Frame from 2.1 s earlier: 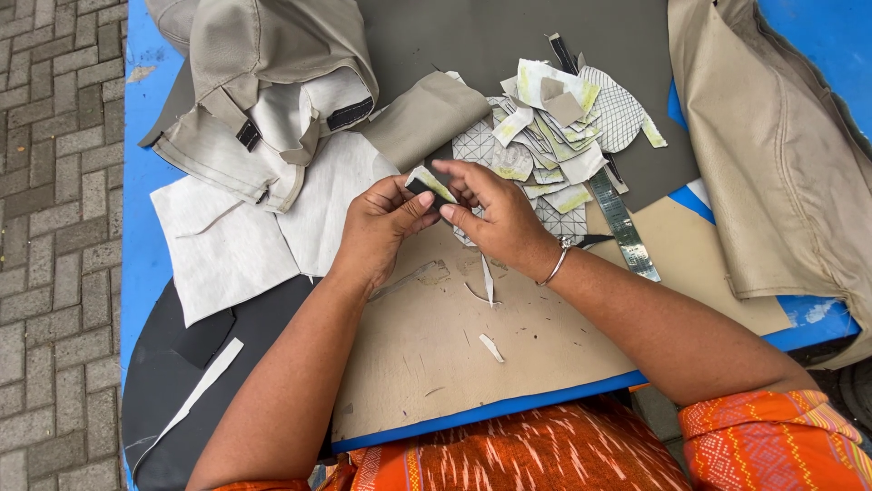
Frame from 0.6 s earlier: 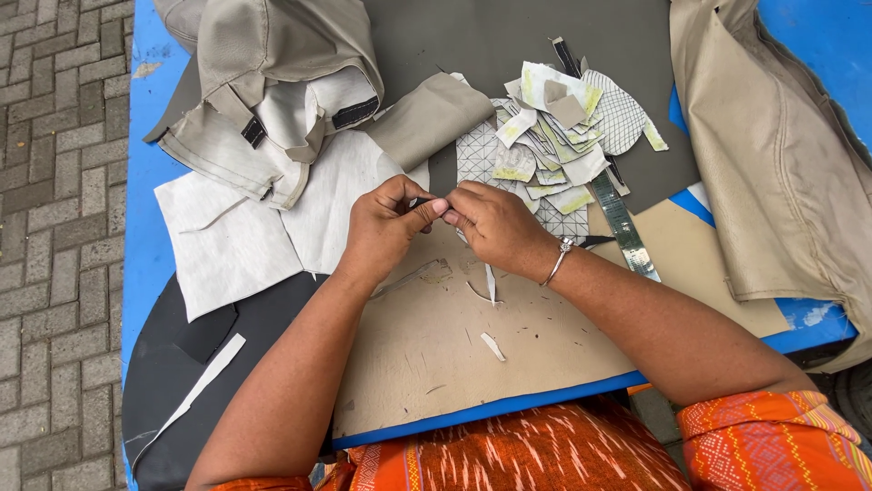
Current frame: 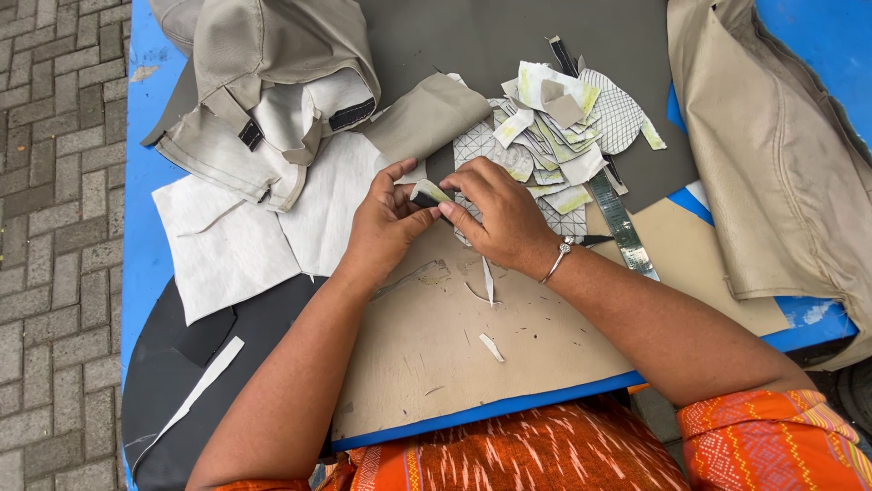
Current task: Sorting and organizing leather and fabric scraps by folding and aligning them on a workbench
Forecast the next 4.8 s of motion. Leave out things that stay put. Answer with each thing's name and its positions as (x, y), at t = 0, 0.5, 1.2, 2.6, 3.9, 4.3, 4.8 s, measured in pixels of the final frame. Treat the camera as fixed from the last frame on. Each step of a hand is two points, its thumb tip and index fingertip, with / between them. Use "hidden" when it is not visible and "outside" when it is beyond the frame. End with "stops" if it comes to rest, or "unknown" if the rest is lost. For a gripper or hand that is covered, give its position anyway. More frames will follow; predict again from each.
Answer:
small black leather piece with white backing: (431, 195) (438, 200) (437, 164) (445, 191) stops
left hand: (437, 211)/(412, 163) (448, 222)/(415, 165) (424, 186)/(421, 166) (435, 214)/(436, 210) (428, 216)/(436, 208) (434, 220)/(436, 211) (439, 212)/(435, 210)
right hand: (444, 201)/(442, 184) (466, 192)/(462, 187) (452, 220)/(432, 177) (461, 211)/(463, 211) (458, 219)/(457, 211) (457, 217)/(461, 211) (458, 211)/(461, 212)

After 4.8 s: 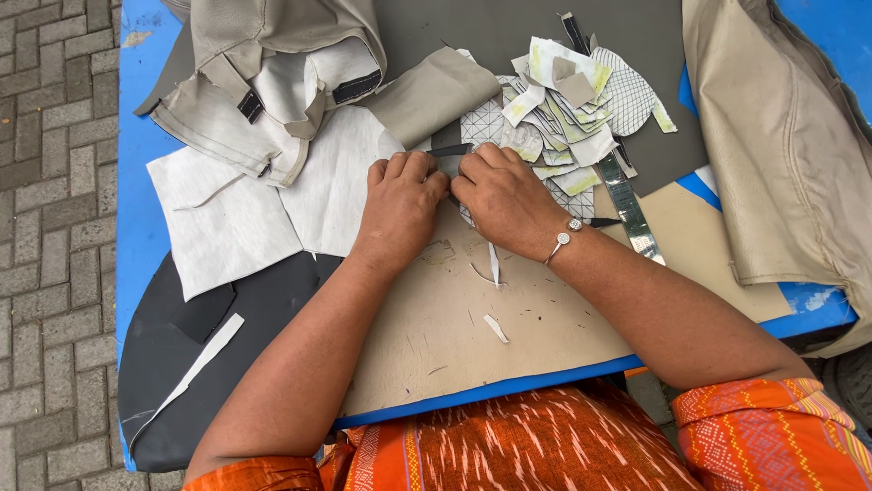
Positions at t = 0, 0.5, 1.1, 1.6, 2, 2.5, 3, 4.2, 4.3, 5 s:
left hand: (443, 192)/(439, 190) (440, 190)/(437, 188) (441, 194)/(435, 188) (437, 188)/(438, 178) (441, 197)/(436, 187) (439, 190)/(435, 187) (439, 184)/(436, 180) (442, 173)/(433, 152) (438, 162)/(425, 147) (428, 181)/(437, 152)
right hand: (463, 191)/(466, 192) (462, 185)/(465, 189) (460, 187)/(466, 188) (460, 186)/(467, 186) (460, 187)/(466, 185) (457, 186)/(464, 182) (453, 184)/(465, 179) (450, 182)/(456, 172) (445, 181)/(450, 168) (462, 176)/(461, 152)

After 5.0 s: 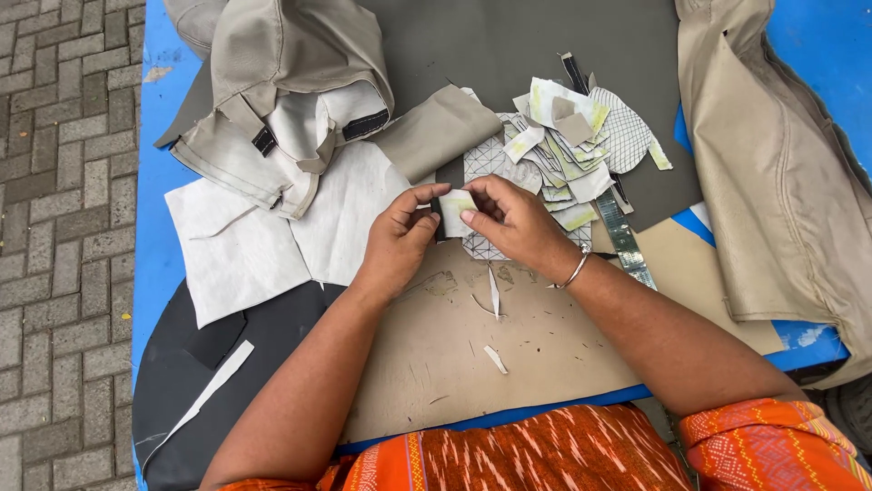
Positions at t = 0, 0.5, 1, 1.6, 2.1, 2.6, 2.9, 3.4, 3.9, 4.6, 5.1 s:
small black leather piece with white backing: (454, 214) (453, 214) (451, 211) (452, 231) (451, 232) (453, 230) (454, 230) stops
left hand: (433, 217)/(442, 190) (420, 210)/(439, 187) (423, 214)/(421, 173) (433, 219)/(435, 208) (447, 222)/(444, 209) (438, 220)/(438, 208) (441, 222)/(440, 210) (452, 225)/(448, 208) (449, 224)/(448, 215) stops
right hand: (466, 213)/(464, 191) (474, 210)/(472, 204) (480, 203)/(476, 192) (473, 208)/(463, 207) (468, 213)/(460, 198) (470, 219)/(462, 207) (472, 215)/(468, 209) (471, 216)/(465, 209) (465, 217)/(462, 213) (465, 219)/(466, 214) (473, 213)/(469, 208)

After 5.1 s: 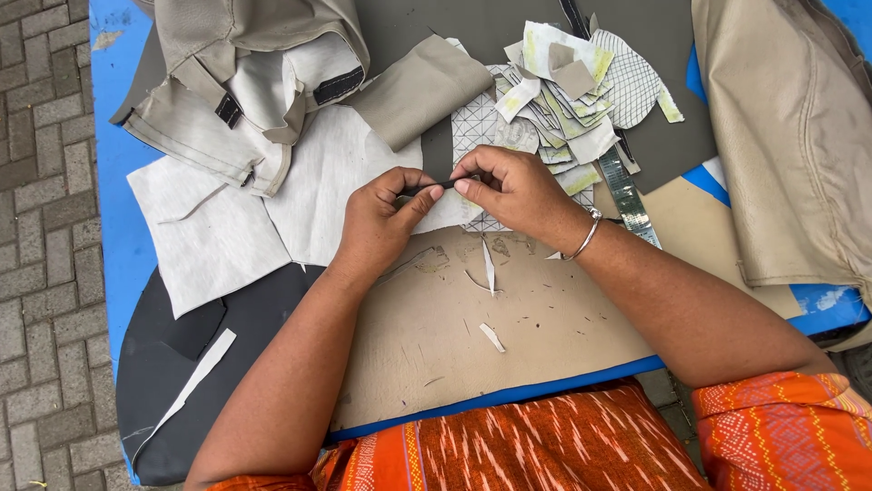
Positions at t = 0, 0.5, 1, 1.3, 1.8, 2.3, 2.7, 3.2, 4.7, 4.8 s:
right hand: (461, 182)/(457, 177) (459, 182)/(456, 180) (464, 172)/(463, 179) (464, 160)/(454, 168) (456, 168)/(460, 179) (457, 180)/(457, 182) (460, 178)/(459, 183) (465, 173)/(465, 181) (455, 198)/(455, 195) (454, 195)/(455, 198)

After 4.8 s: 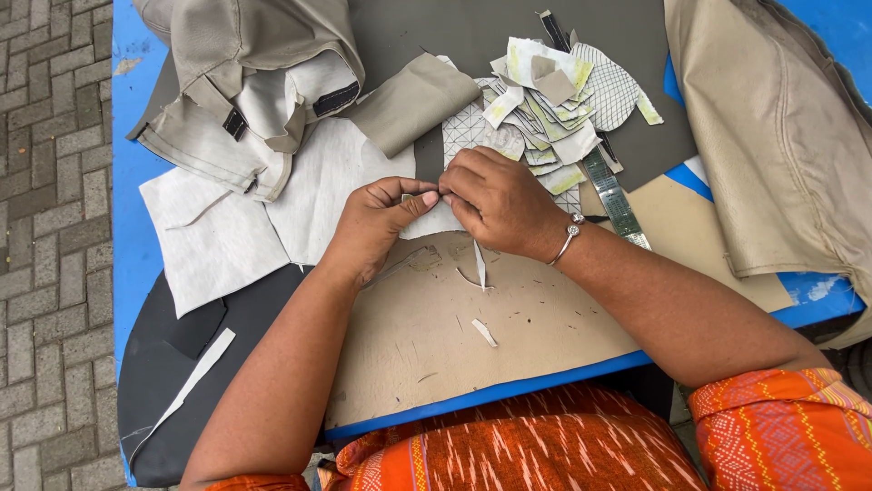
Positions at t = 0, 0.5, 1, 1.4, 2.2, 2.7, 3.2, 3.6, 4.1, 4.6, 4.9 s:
small black leather piece with white backing: (435, 214) (432, 206) (437, 202) (434, 195) (437, 198) (437, 198) (435, 202) stops
right hand: (446, 191)/(447, 193) (445, 192)/(445, 184) (448, 185)/(445, 184) (449, 179)/(448, 172) (457, 174)/(457, 182) (455, 176)/(454, 180) (448, 178)/(447, 181) (453, 174)/(450, 176) (453, 174)/(454, 179) (446, 182)/(445, 176) (450, 179)/(450, 181)

